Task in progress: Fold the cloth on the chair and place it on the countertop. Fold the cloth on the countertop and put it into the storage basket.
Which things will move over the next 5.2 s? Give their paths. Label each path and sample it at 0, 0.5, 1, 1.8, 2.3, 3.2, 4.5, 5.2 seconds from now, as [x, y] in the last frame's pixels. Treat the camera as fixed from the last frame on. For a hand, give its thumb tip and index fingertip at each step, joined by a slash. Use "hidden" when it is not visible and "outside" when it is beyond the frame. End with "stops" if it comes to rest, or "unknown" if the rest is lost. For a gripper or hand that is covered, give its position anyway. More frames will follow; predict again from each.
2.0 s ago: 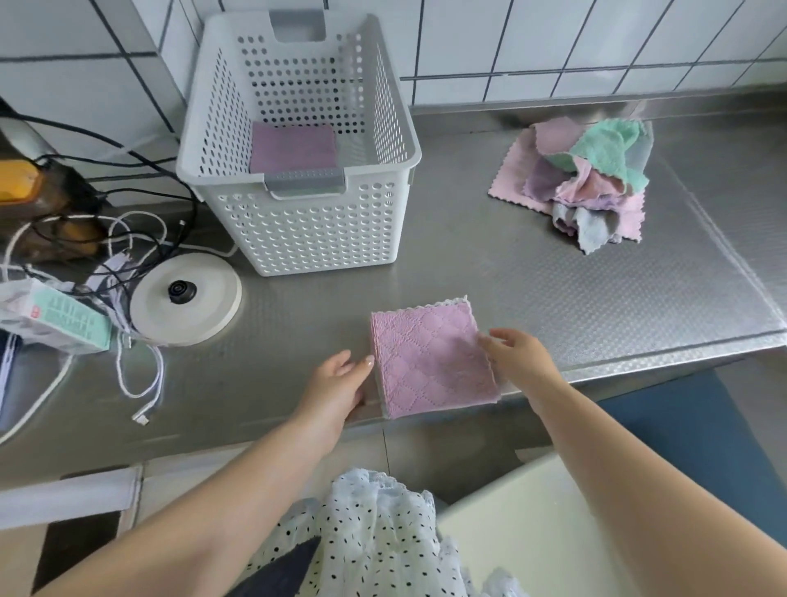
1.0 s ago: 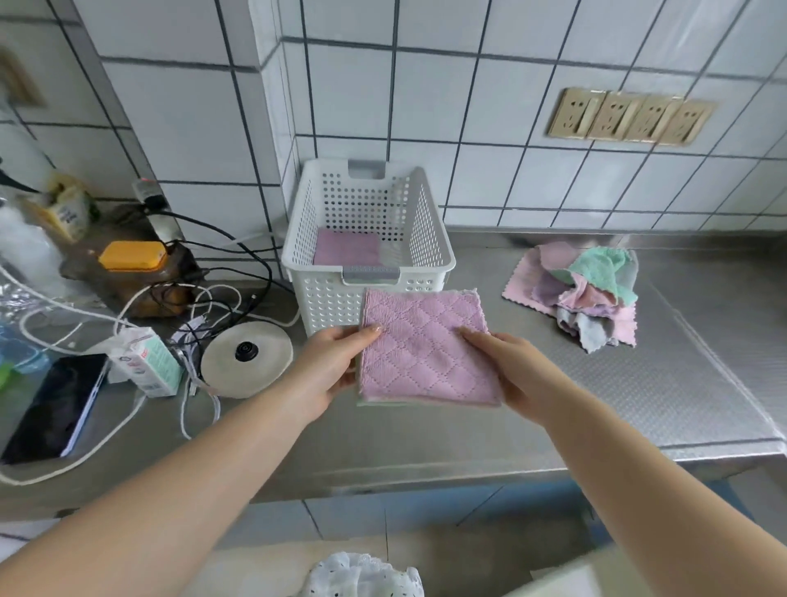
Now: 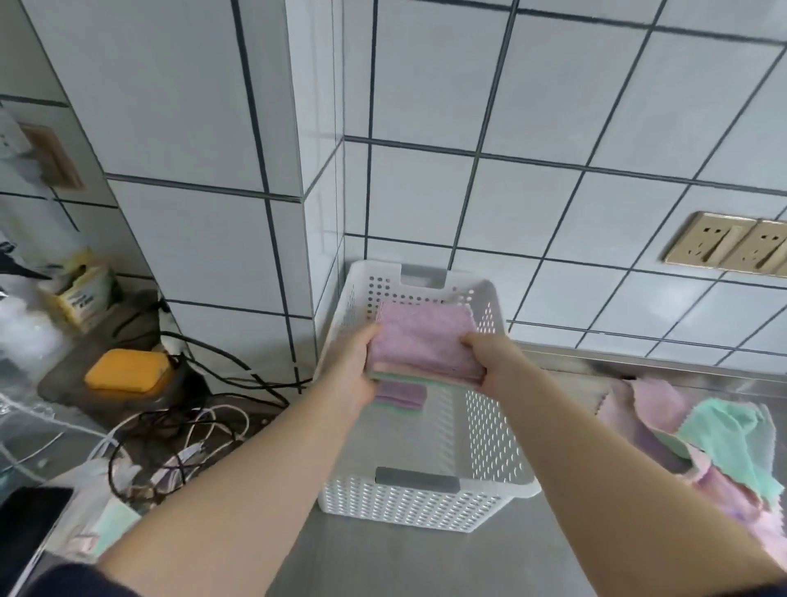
stack of folded cloths with purple top: [424, 343] [396, 351] [390, 360] [392, 354] [391, 352] [388, 346] [388, 346] hidden
green and pink cloth: [726, 446] [726, 446] [726, 446] [726, 446] [726, 446] [726, 446] [721, 443] [741, 393]
left hand: [389, 330]/[394, 329] [378, 340]/[376, 353] [369, 353]/[364, 373] [386, 345]/[396, 356] [386, 346]/[390, 357] [606, 452]/[611, 429] [653, 466]/[669, 447] [666, 342]/[683, 346]
right hand: [454, 341]/[454, 343] [424, 349]/[423, 346] [416, 354]/[425, 355] [412, 347]/[403, 359] [418, 342]/[412, 354] [660, 470]/[656, 451] [734, 481]/[710, 466] outside

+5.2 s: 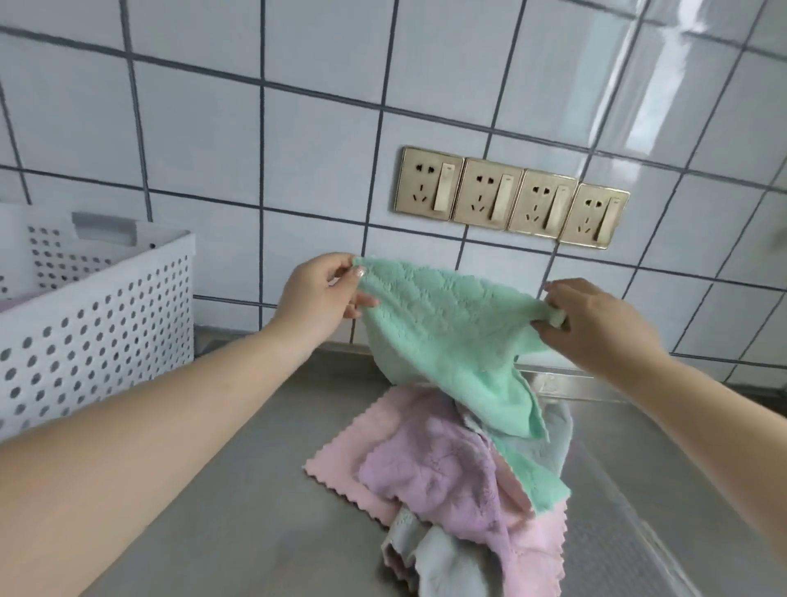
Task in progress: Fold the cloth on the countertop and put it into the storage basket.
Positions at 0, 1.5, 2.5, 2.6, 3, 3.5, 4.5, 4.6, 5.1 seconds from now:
green and pink cloth: [455, 332] hidden outside outside outside outside outside outside outside
left hand: [356, 267]/[369, 266] outside outside/[102, 596] outside/[80, 594] outside outside unknown
right hand: [533, 320]/[544, 308] outside outside outside outside outside outside outside outside

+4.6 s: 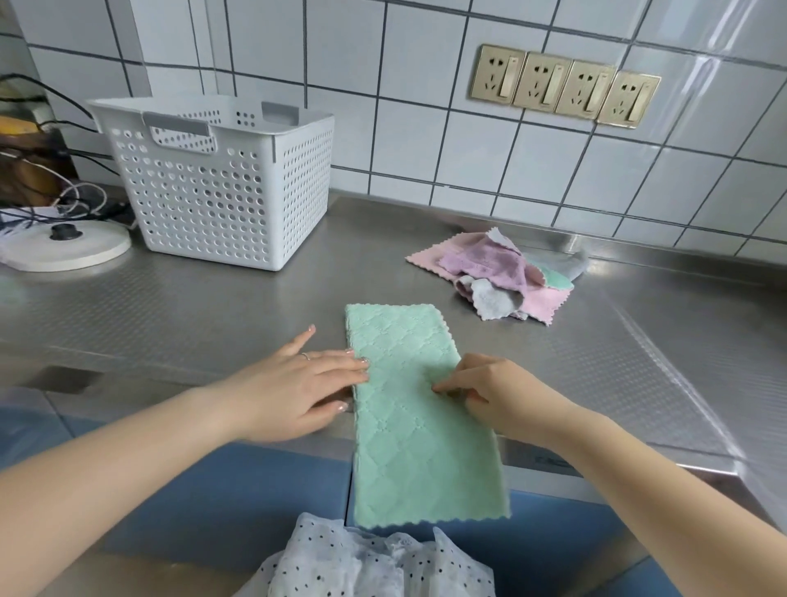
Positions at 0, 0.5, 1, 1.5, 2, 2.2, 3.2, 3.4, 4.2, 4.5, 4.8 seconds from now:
green and pink cloth: [418, 406] [414, 402] [417, 354] [406, 339] [402, 340] [402, 340] [407, 341] [378, 332] [238, 314] [240, 314] [202, 306]
left hand: [347, 402]/[373, 373] [344, 421]/[406, 400] [382, 368]/[402, 336] [365, 328]/[371, 310] [373, 301]/[372, 280] [385, 331]/[384, 302] [367, 335]/[364, 307] [339, 325]/[337, 294] [185, 299]/[183, 278] [186, 296]/[190, 274] [300, 280]/[308, 262]
right hand: [470, 388]/[429, 382] [480, 452]/[445, 405] [473, 351]/[485, 369] [435, 313]/[447, 294] [425, 298]/[422, 281] [393, 323]/[386, 305] [436, 331]/[446, 313] [405, 326]/[407, 308] [244, 315]/[255, 299] [248, 309]/[256, 294] [362, 284]/[362, 275]

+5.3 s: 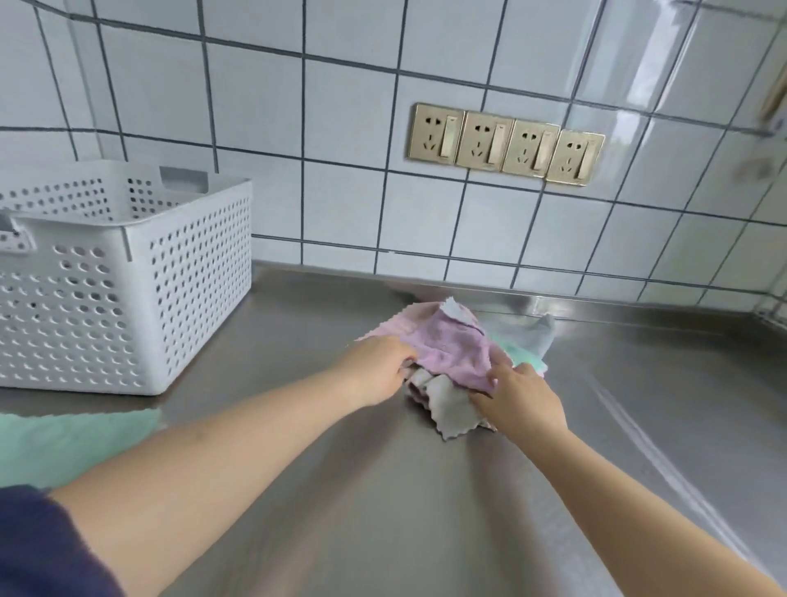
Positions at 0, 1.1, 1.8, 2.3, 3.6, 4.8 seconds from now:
purple and grey cloth: [450, 354] [423, 251] [391, 427] [381, 568] [386, 517] [377, 527]
left hand: [399, 367]/[405, 377] [350, 173]/[354, 184] [252, 409]/[274, 411] outside [267, 371]/[280, 367] [242, 565]/[246, 581]
right hand: [480, 395]/[490, 377] [517, 184]/[518, 200] [525, 442]/[529, 432] outside [465, 393]/[459, 380] [534, 555]/[537, 563]

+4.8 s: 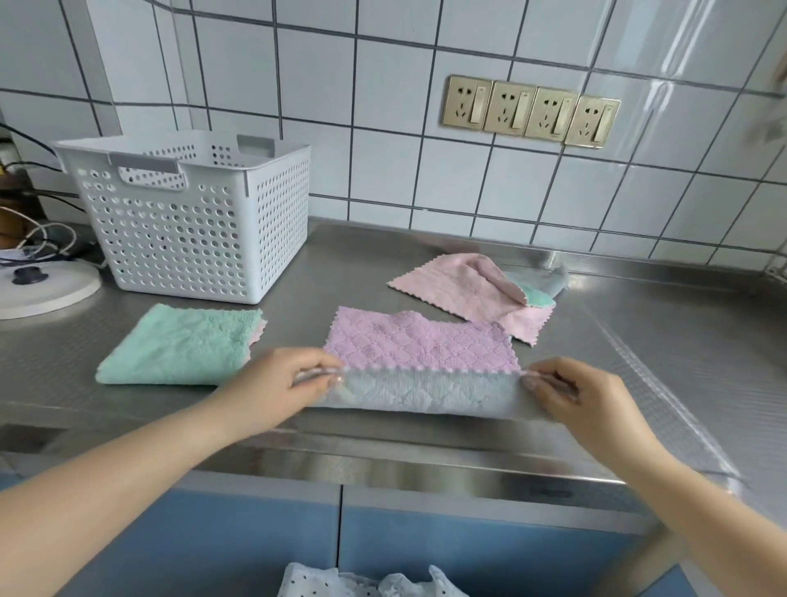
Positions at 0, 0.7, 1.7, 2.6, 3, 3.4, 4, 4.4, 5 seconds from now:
purple and grey cloth: [422, 362] [422, 347] [416, 345] [411, 347] [404, 399] [385, 419] [395, 397] [397, 337] [403, 359]
left hand: [338, 379]/[344, 380] [348, 307]/[345, 284] [400, 339]/[398, 315] [408, 381]/[403, 382] [342, 387]/[345, 389] [308, 430]/[353, 380] [344, 421]/[357, 413] [357, 313]/[330, 342] [378, 350]/[375, 341]
right hand: [526, 387]/[526, 386] [491, 320]/[488, 324] [415, 348]/[428, 327] [429, 332]/[414, 339] [434, 365]/[418, 378] [466, 419]/[420, 379] [446, 427]/[430, 430] [440, 328]/[458, 354] [443, 347]/[454, 366]

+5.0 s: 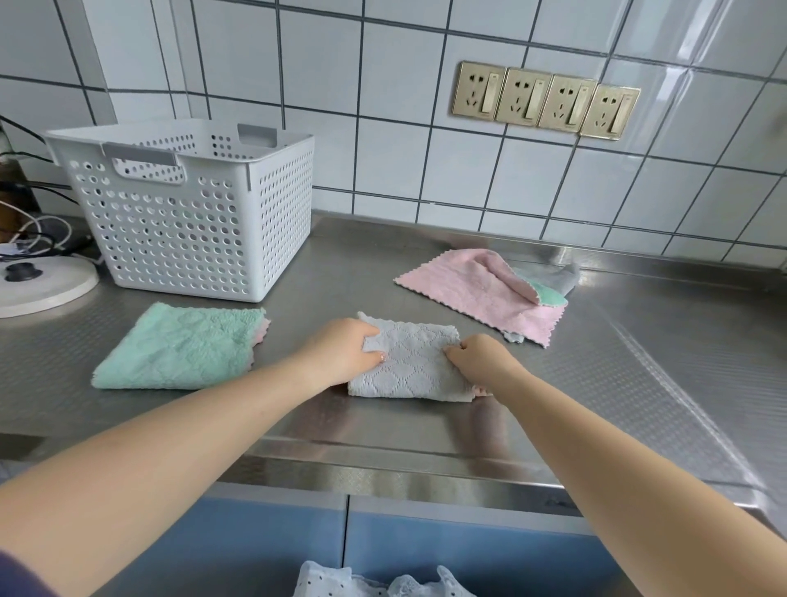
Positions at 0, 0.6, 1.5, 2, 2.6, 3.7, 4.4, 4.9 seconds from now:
purple and grey cloth: [412, 361] [404, 364] [409, 363] [348, 340] [193, 335] [211, 337] stops
pink and green cloth: [486, 291] [486, 291] [486, 291] [486, 291] [486, 291] [486, 291] [486, 291] [474, 272]
left hand: [387, 353]/[383, 342] [398, 348]/[399, 320] [369, 358]/[358, 316] [299, 335]/[314, 297] [130, 324]/[149, 298] [189, 322]/[192, 299] [406, 296]/[410, 297] [443, 294]/[448, 289]
right hand: [454, 349]/[466, 370] [410, 342]/[399, 324] [448, 336]/[475, 321] [390, 333]/[383, 316] [230, 333]/[237, 297] [202, 332]/[234, 309] [476, 310]/[471, 303] [512, 292]/[509, 303]

